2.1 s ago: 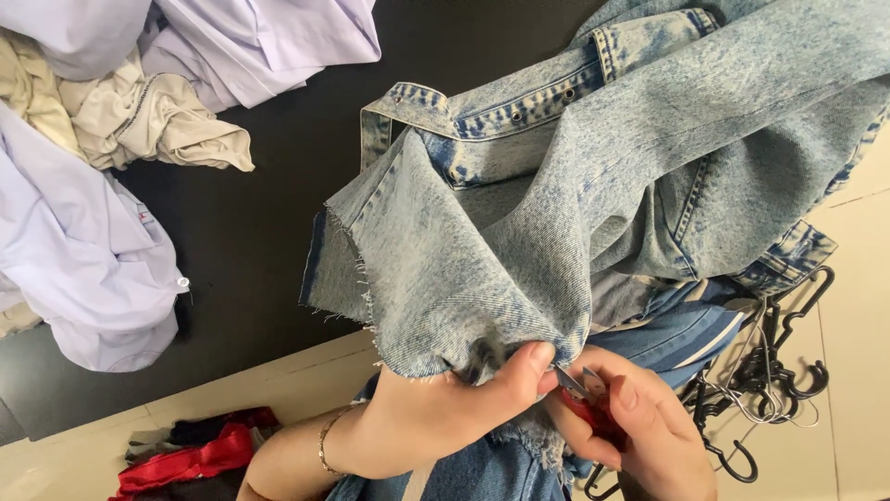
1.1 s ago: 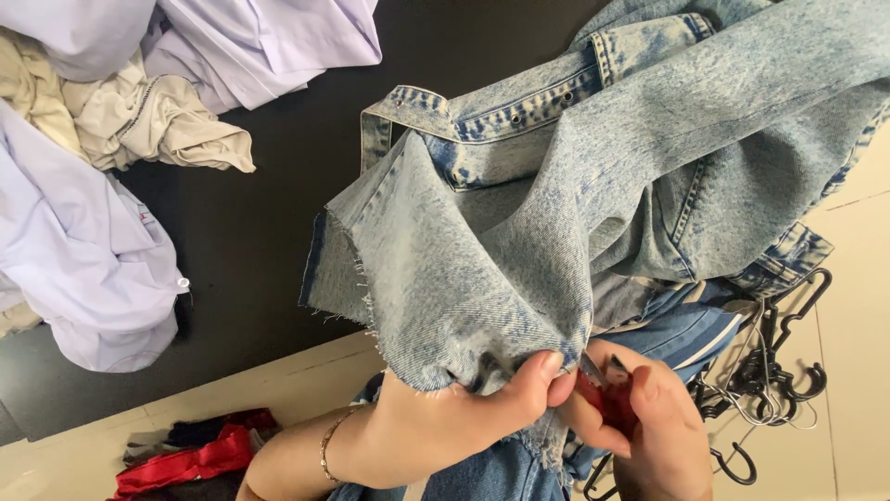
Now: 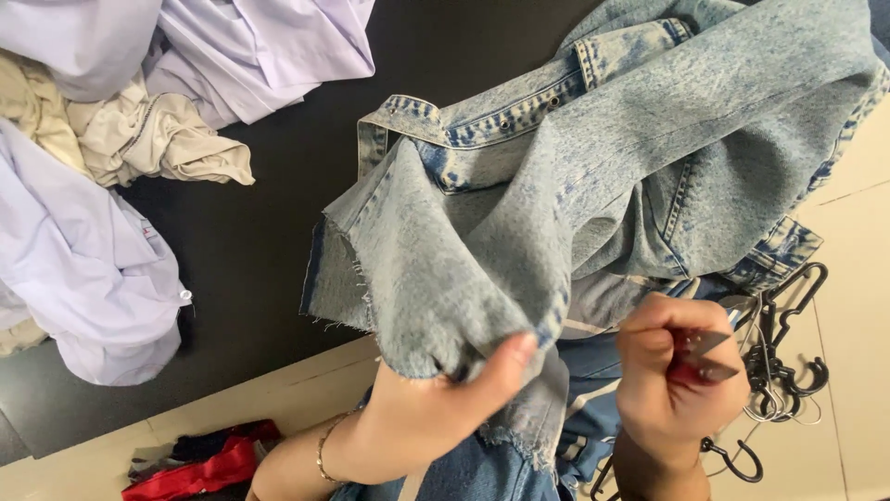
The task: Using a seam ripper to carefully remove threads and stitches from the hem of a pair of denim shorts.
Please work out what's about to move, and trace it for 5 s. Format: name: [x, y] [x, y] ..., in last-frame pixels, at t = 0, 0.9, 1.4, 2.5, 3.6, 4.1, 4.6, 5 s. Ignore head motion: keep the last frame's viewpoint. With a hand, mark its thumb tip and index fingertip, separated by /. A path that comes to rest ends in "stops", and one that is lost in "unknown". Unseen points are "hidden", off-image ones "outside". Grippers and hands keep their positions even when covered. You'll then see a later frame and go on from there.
red-handled thread snips: [691, 358] [573, 397] [568, 403] [569, 402] [562, 397] [559, 388] [579, 400] [574, 395]
left hand: [519, 352]/[511, 327] [512, 357]/[496, 312] [530, 357]/[498, 405] [527, 392]/[524, 349] [524, 364]/[505, 355] [519, 369]/[524, 336] [531, 366]/[489, 302] [504, 375]/[515, 355]
right hand: [656, 324]/[643, 325] [594, 372]/[531, 409] [583, 372]/[511, 403] [584, 365]/[536, 420] [582, 383]/[513, 410] [573, 373]/[530, 417] [601, 374]/[539, 423] [596, 369]/[528, 418]

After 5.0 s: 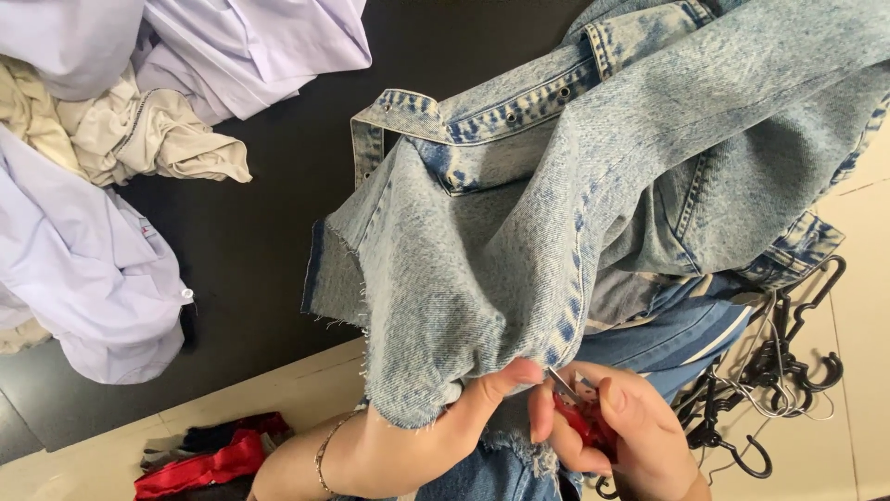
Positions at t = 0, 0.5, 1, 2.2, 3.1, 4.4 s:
red-handled thread snips: [583, 409] [586, 409] [575, 408] [576, 406] [632, 475] [671, 449]
left hand: [510, 379]/[521, 362] [510, 378]/[520, 362] [523, 375]/[520, 340] [533, 375]/[529, 354] [550, 391]/[511, 334] [521, 381]/[544, 356]
right hand: [607, 385]/[535, 430] [607, 382]/[536, 426] [599, 381]/[528, 422] [600, 385]/[530, 424] [593, 378]/[595, 363] [601, 411]/[596, 386]

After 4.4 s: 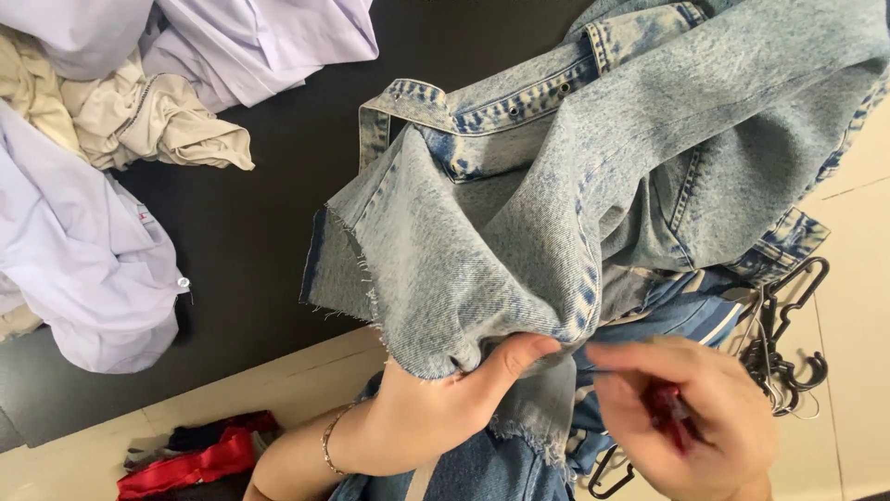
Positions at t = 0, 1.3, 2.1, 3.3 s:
red-handled thread snips: [673, 413] [611, 379] [603, 363] [640, 400]
left hand: [523, 362]/[548, 333] [537, 355]/[528, 320] [559, 349]/[562, 339] [549, 330]/[530, 298]
right hand: [605, 382]/[600, 356] [633, 372]/[551, 393] [618, 377]/[572, 402] [579, 388]/[557, 377]

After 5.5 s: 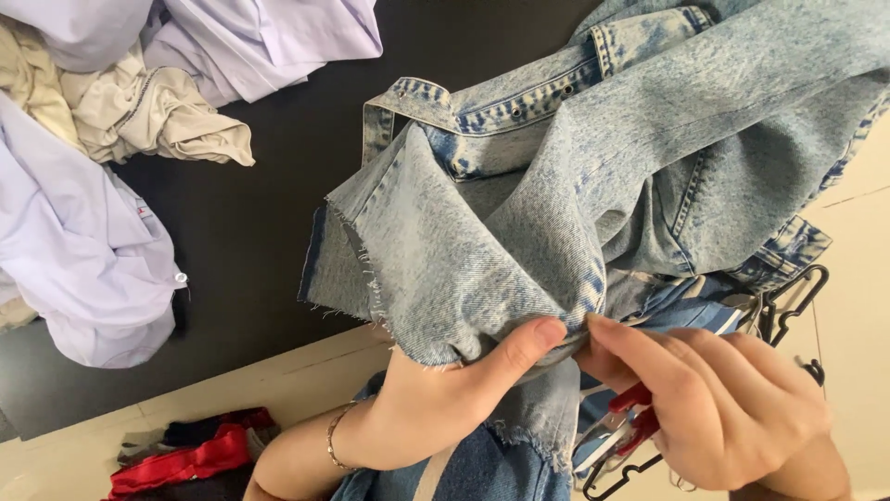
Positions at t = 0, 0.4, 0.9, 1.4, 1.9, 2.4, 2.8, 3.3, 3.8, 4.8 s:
red-handled thread snips: [622, 424] [748, 367] [626, 392] [620, 386] [619, 384] [618, 383] [617, 383] [615, 379] [614, 376] [588, 364]
left hand: [488, 329]/[549, 329] [527, 353]/[538, 315] [536, 357]/[523, 314] [527, 372]/[514, 316] [534, 371]/[500, 302] [527, 375]/[502, 313] [534, 370]/[498, 294] [534, 367]/[498, 292] [535, 364]/[526, 308] [526, 352]/[540, 324]
right hand: [588, 352]/[612, 312] [691, 307]/[679, 280] [588, 390]/[616, 313] [579, 390]/[585, 316] [586, 383]/[587, 316] [583, 384]/[584, 321] [585, 387]/[586, 320] [586, 385]/[586, 317] [581, 383]/[591, 310] [552, 369]/[576, 315]

